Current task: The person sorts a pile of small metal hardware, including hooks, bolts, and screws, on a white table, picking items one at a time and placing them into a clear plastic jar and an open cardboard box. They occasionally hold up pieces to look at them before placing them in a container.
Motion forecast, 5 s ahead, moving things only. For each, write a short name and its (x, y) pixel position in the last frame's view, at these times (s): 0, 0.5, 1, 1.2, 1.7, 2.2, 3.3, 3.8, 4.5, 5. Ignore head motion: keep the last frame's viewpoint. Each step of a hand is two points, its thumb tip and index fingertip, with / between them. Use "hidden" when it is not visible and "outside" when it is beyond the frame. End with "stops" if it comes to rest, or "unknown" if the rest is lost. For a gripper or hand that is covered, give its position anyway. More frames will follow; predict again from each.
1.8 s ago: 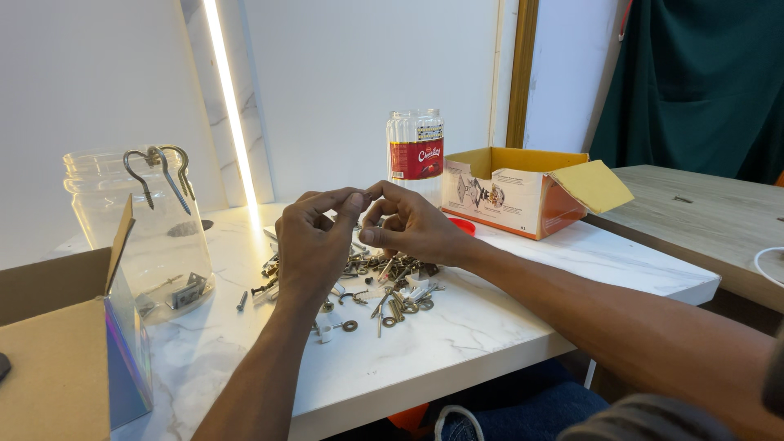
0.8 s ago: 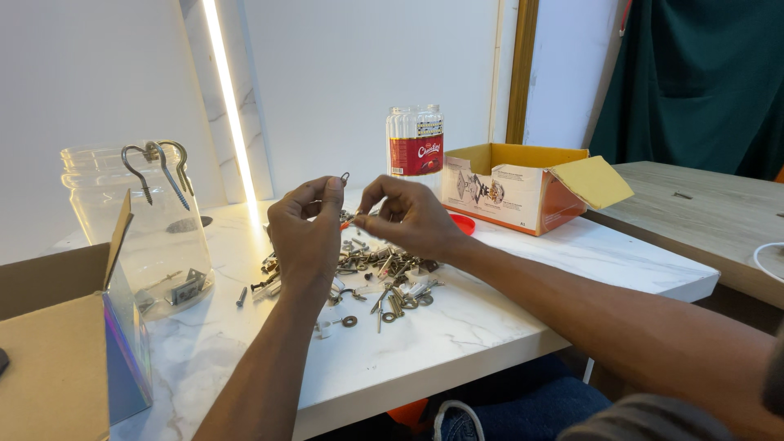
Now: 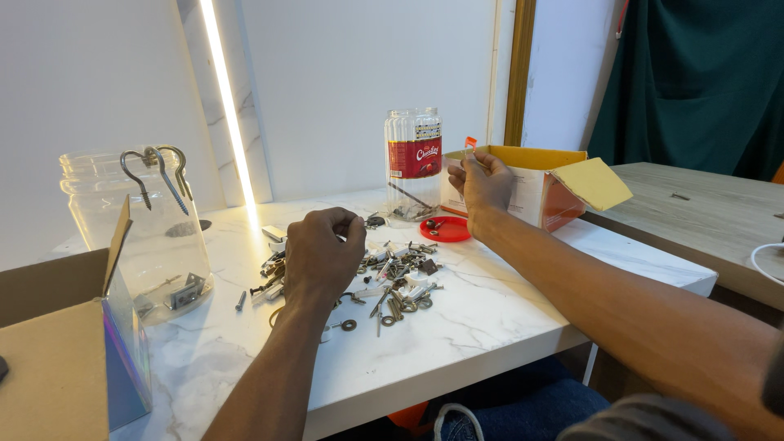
left hand: (359, 221)/(357, 225) (356, 219)/(356, 225) (346, 228)/(347, 226) (332, 227)/(340, 223) (324, 226)/(335, 222) (315, 223)/(323, 217) (298, 239)/(300, 248) (330, 240)/(312, 244) (331, 252)/(304, 241) (325, 243)/(298, 244)
right hand: (469, 156)/(471, 156) (456, 161)/(474, 148) (367, 233)/(362, 233) (376, 209)/(365, 226) (384, 199)/(377, 223) (379, 200)/(372, 221) (376, 199)/(366, 213) (359, 229)/(347, 242) (358, 216)/(355, 245) (357, 218)/(354, 245)

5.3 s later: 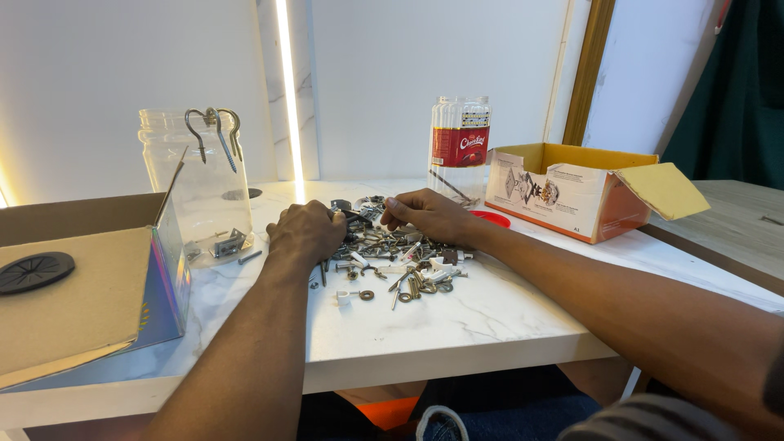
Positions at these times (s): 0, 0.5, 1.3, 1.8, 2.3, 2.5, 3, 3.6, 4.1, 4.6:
flat silver metal strip: hidden hidden (372, 183) (379, 176) (370, 180) (371, 183) (511, 145) hidden hidden hidden
left hand: (342, 222)/(331, 230) (331, 202)/(348, 197) (361, 178)/(359, 186) (347, 168)/(362, 196) (358, 179)/(360, 196) (355, 173)/(358, 191) (361, 189)/(360, 199) (360, 194)/(360, 199) (342, 192)/(339, 192) (338, 219)/(323, 204)
right hand: (389, 202)/(384, 225) (382, 214)/(384, 220) (385, 185)/(379, 185) (426, 140)/(397, 169) (396, 168)/(385, 174) (389, 191)/(381, 181) (482, 127)/(477, 131) (508, 136)/(507, 131) (416, 183)/(414, 184) (399, 207)/(392, 208)

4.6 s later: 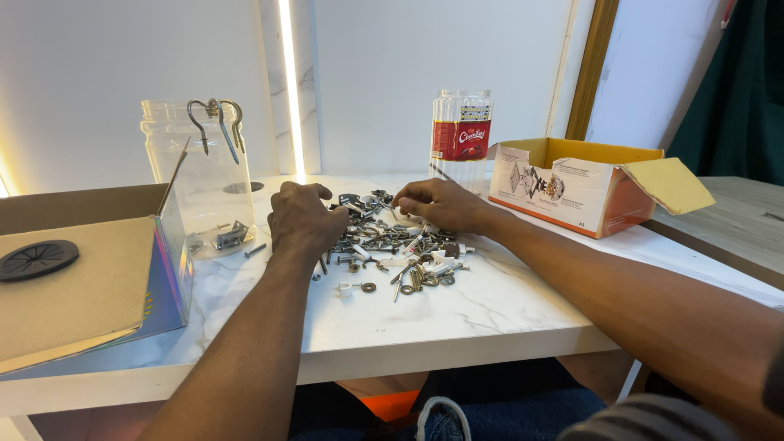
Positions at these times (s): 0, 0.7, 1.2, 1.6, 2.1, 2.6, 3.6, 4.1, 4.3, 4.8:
black T-shaped plastic part: hidden hidden (371, 213) (372, 184) (369, 187) (372, 184) (383, 184) (375, 181) (367, 171) (211, 109)
left hand: (341, 215)/(325, 200) (355, 229)/(357, 220) (368, 222)/(359, 207) (365, 201)/(362, 197) (363, 203)/(355, 192) (351, 192)/(346, 189) (365, 184)/(357, 186) (351, 175)/(348, 184) (342, 167)/(340, 180) (231, 135)/(252, 132)
right hand: (402, 203)/(395, 205) (393, 208)/(391, 213) (380, 228)/(373, 214) (387, 191)/(378, 188) (390, 185)/(379, 171) (388, 194)/(385, 190) (394, 165)/(390, 175) (377, 204)/(370, 164) (382, 208)/(384, 146) (383, 195)/(383, 157)

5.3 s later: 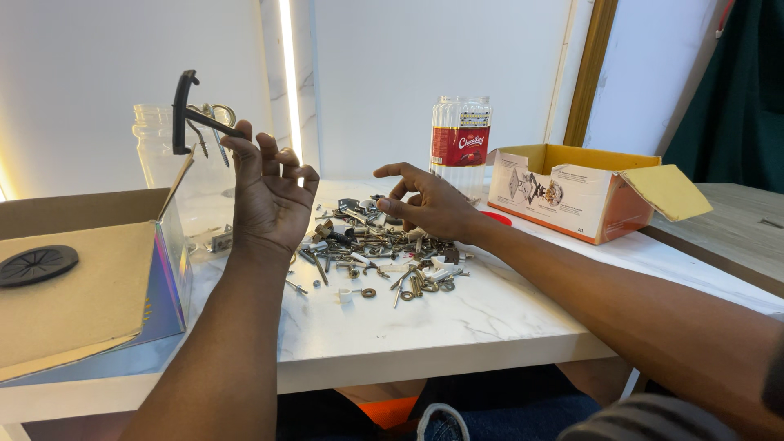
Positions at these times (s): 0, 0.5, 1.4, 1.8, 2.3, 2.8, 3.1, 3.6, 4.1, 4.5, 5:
black T-shaped plastic part: (202, 119) (164, 134) hidden hidden hidden hidden hidden hidden hidden hidden hidden
small black round disc: hidden hidden hidden hidden hidden (397, 208) (384, 194) (385, 200) (266, 120) (200, 119) (175, 133)
left hand: (229, 135)/(246, 125) (205, 139)/(221, 123) (237, 128)/(261, 128) (336, 206)/(328, 201) (350, 225)/(339, 225) (371, 207)/(356, 200) (380, 212)/(372, 202) (378, 207)/(379, 201) (275, 138)/(276, 134) (219, 133)/(234, 125) (197, 141)/(198, 117)
right hand: (379, 204)/(378, 177) (378, 206)/(376, 187) (381, 207)/(378, 189) (383, 223)/(379, 203) (389, 232)/(383, 219) (399, 203)/(391, 195) (390, 202)/(387, 186) (388, 209)/(380, 207) (383, 209)/(384, 209) (382, 211)/(383, 217) (382, 214)/(382, 219)

